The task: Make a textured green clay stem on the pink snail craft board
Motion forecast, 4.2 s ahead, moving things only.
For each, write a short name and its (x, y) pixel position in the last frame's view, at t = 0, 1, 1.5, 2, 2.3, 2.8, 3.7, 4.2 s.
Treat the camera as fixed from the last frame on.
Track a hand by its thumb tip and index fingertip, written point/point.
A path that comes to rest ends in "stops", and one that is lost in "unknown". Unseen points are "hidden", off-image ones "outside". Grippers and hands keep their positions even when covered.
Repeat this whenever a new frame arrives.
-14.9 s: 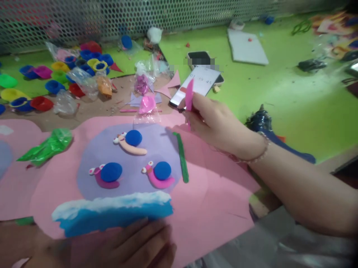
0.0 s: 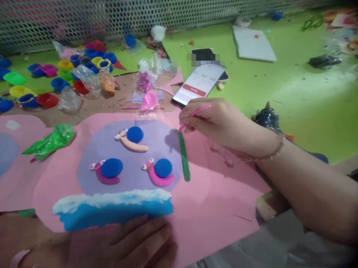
pink plastic sculpting tool: (195, 114) (197, 112) (202, 128) (199, 133) (199, 132) (238, 94) (194, 113) (194, 119)
right hand: (190, 117)/(184, 130) (189, 117)/(188, 129) (196, 129)/(183, 138) (195, 136)/(184, 143) (197, 133)/(182, 139) (220, 79)/(200, 109) (190, 116)/(184, 122) (199, 120)/(195, 127)

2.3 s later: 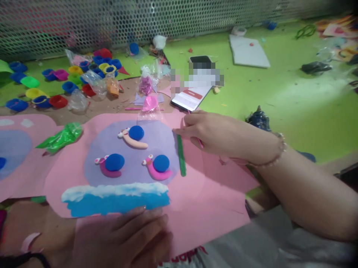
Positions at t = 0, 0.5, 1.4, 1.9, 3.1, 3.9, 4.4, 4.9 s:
pink plastic sculpting tool: (195, 131) (225, 97) (190, 113) (190, 119) (183, 128) stops
left hand: (160, 255)/(170, 238) (146, 254)/(164, 234) (205, 265)/(212, 213) (197, 257)/(210, 214) (199, 255)/(211, 215) stops
right hand: (193, 132)/(180, 137) (208, 84)/(193, 109) (187, 116)/(181, 122) (196, 120)/(191, 126) (182, 129)/(187, 130) (185, 128)/(187, 131) (183, 128)/(185, 130) (181, 129)/(184, 130)

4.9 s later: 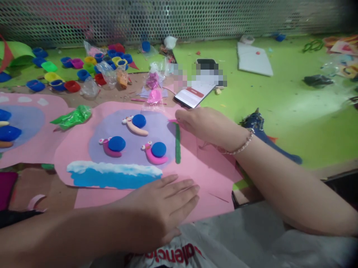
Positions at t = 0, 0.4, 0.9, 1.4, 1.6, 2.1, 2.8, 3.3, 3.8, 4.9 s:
pink plastic sculpting tool: (182, 121) (181, 120) (182, 125) (181, 123) (182, 124) (181, 125) (181, 120) (182, 121) (182, 122) (175, 110)
right hand: (180, 122)/(184, 124) (184, 120)/(184, 122) (179, 123)/(183, 127) (181, 122)/(182, 125) (181, 123)/(182, 126) (179, 124)/(181, 128) (184, 117)/(184, 127) (184, 118)/(187, 126) (182, 120)/(186, 127) (173, 117)/(177, 114)

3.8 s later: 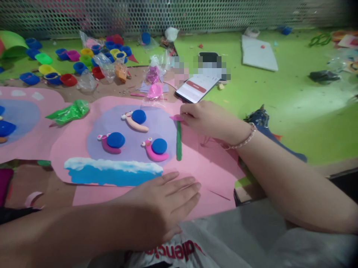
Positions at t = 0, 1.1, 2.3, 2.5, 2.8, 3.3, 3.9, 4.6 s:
pink plastic sculpting tool: (183, 118) (176, 105) (185, 116) (184, 117) (183, 117) (183, 118) (184, 118) (185, 121)
right hand: (183, 116)/(187, 123) (174, 113)/(178, 110) (184, 118)/(186, 119) (183, 118)/(186, 121) (184, 118)/(186, 121) (186, 118)/(188, 122) (186, 121)/(190, 123) (190, 120)/(177, 121)

